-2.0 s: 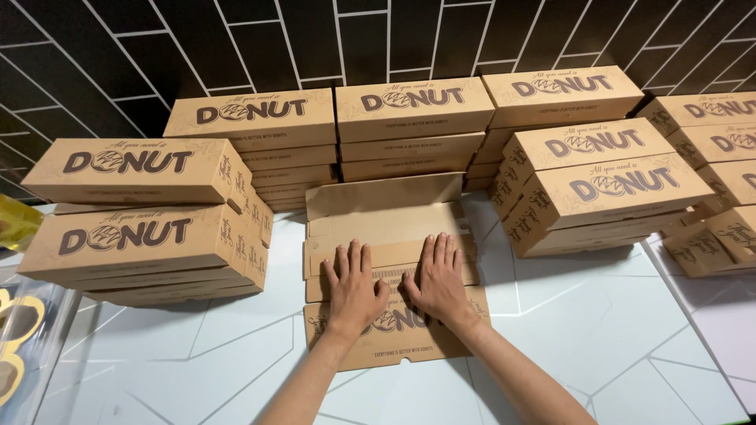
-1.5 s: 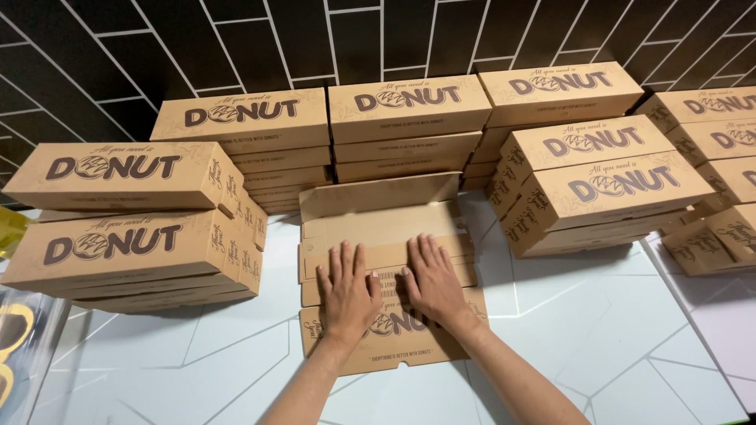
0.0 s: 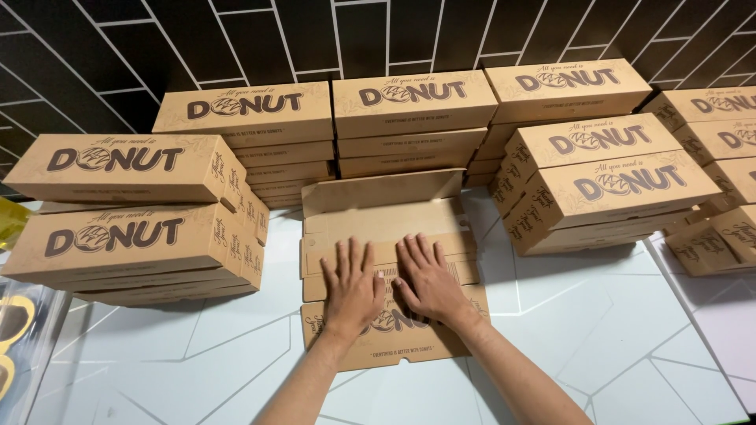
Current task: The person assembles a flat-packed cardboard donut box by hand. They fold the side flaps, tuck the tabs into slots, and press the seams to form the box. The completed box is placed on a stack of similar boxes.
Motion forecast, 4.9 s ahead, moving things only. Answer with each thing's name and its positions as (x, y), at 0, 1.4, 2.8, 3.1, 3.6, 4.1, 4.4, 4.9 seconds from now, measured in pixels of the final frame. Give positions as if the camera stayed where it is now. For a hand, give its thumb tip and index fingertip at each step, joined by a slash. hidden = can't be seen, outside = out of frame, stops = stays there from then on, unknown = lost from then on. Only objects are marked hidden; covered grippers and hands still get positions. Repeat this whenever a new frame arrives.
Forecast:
left hand: (380, 276)/(369, 244) (392, 282)/(390, 253) (397, 276)/(382, 249) (379, 269)/(356, 246) (390, 272)/(378, 249) (395, 277)/(389, 253) (381, 271)/(358, 246) (376, 270)/(354, 246)
right hand: (393, 281)/(398, 244) (391, 291)/(391, 253) (395, 282)/(394, 248) (410, 260)/(435, 233) (402, 268)/(407, 239) (397, 278)/(395, 248) (401, 270)/(417, 236) (406, 265)/(428, 236)

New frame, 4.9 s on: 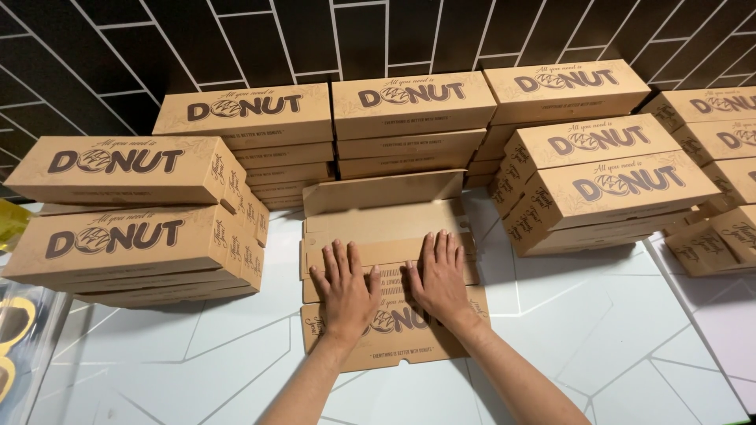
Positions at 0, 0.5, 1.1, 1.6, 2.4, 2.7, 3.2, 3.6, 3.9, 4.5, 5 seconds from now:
left hand: (376, 270)/(354, 247) (375, 270)/(355, 246) (371, 267)/(360, 243) (349, 266)/(337, 244) (331, 264)/(308, 233) (326, 246)/(305, 232) (330, 258)/(333, 244) (377, 274)/(374, 246) (369, 270)/(364, 242) (389, 280)/(384, 250) (382, 269)/(371, 240)
right hand: (407, 265)/(429, 236) (408, 264)/(424, 236) (412, 263)/(416, 236) (439, 258)/(443, 231) (468, 241)/(475, 232) (457, 232)/(459, 227) (446, 242)/(453, 219) (388, 282)/(388, 247) (406, 263)/(419, 234) (391, 281)/(389, 248) (401, 269)/(411, 239)

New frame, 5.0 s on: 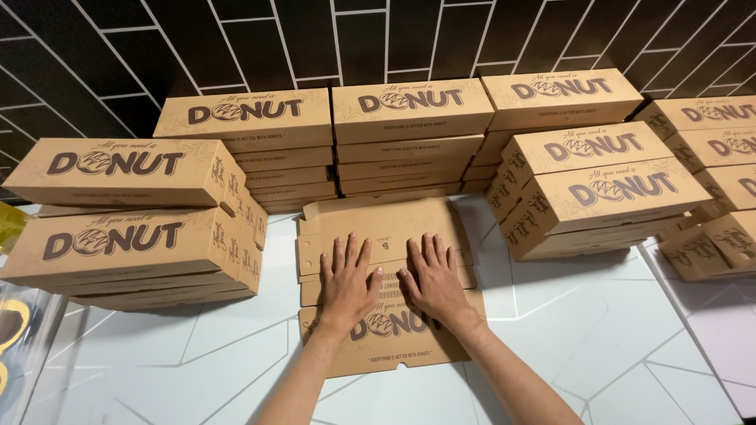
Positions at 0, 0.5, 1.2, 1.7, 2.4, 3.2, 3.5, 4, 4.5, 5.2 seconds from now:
left hand: (380, 272)/(370, 243) (379, 277)/(372, 248) (388, 289)/(388, 257) (387, 283)/(381, 249) (390, 280)/(385, 250) (365, 266)/(339, 244) (395, 285)/(392, 258) (394, 284)/(393, 256) (370, 267)/(358, 244) (389, 284)/(389, 259)
right hand: (400, 272)/(410, 242) (402, 271)/(407, 243) (406, 266)/(413, 243) (407, 267)/(413, 238) (394, 281)/(394, 249) (416, 259)/(434, 235) (389, 290)/(392, 251) (392, 286)/(394, 247) (410, 267)/(432, 237) (394, 280)/(403, 245)

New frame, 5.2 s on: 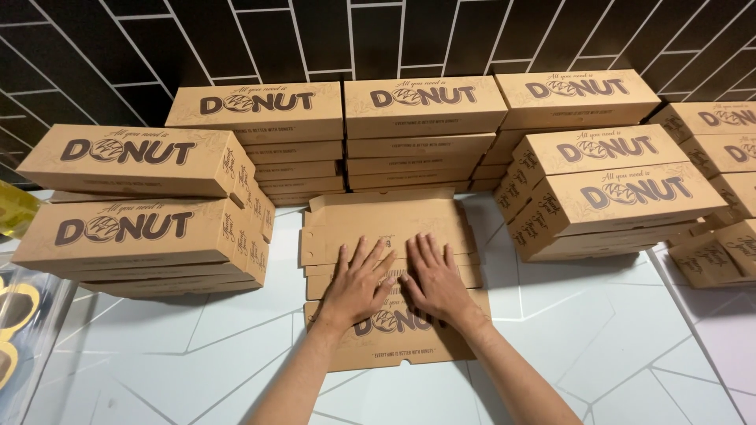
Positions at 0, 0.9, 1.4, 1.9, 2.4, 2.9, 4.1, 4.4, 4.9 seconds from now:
left hand: (394, 280)/(395, 255) (332, 253)/(304, 225) (366, 263)/(363, 242) (354, 267)/(341, 243) (365, 279)/(366, 253) (379, 285)/(377, 257) (371, 284)/(363, 249) (371, 285)/(369, 247) (391, 284)/(381, 248)
right hand: (399, 277)/(409, 242) (449, 243)/(467, 223) (429, 252)/(438, 226) (428, 257)/(438, 233) (379, 288)/(383, 249) (394, 281)/(397, 245) (414, 277)/(398, 243) (410, 280)/(398, 244) (401, 280)/(397, 246)

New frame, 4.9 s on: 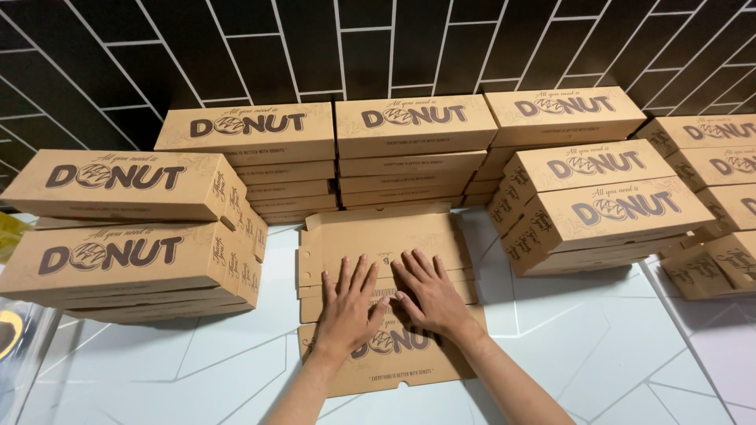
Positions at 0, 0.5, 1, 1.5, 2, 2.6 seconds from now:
left hand: (388, 299)/(377, 263) (391, 299)/(384, 263) (379, 289)/(368, 262) (359, 278)/(336, 257) (342, 272)/(323, 252) (307, 277)/(290, 255)
right hand: (397, 294)/(393, 260) (396, 294)/(389, 260) (396, 288)/(405, 252) (406, 273)/(428, 245) (425, 258)/(443, 234) (458, 259)/(465, 246)

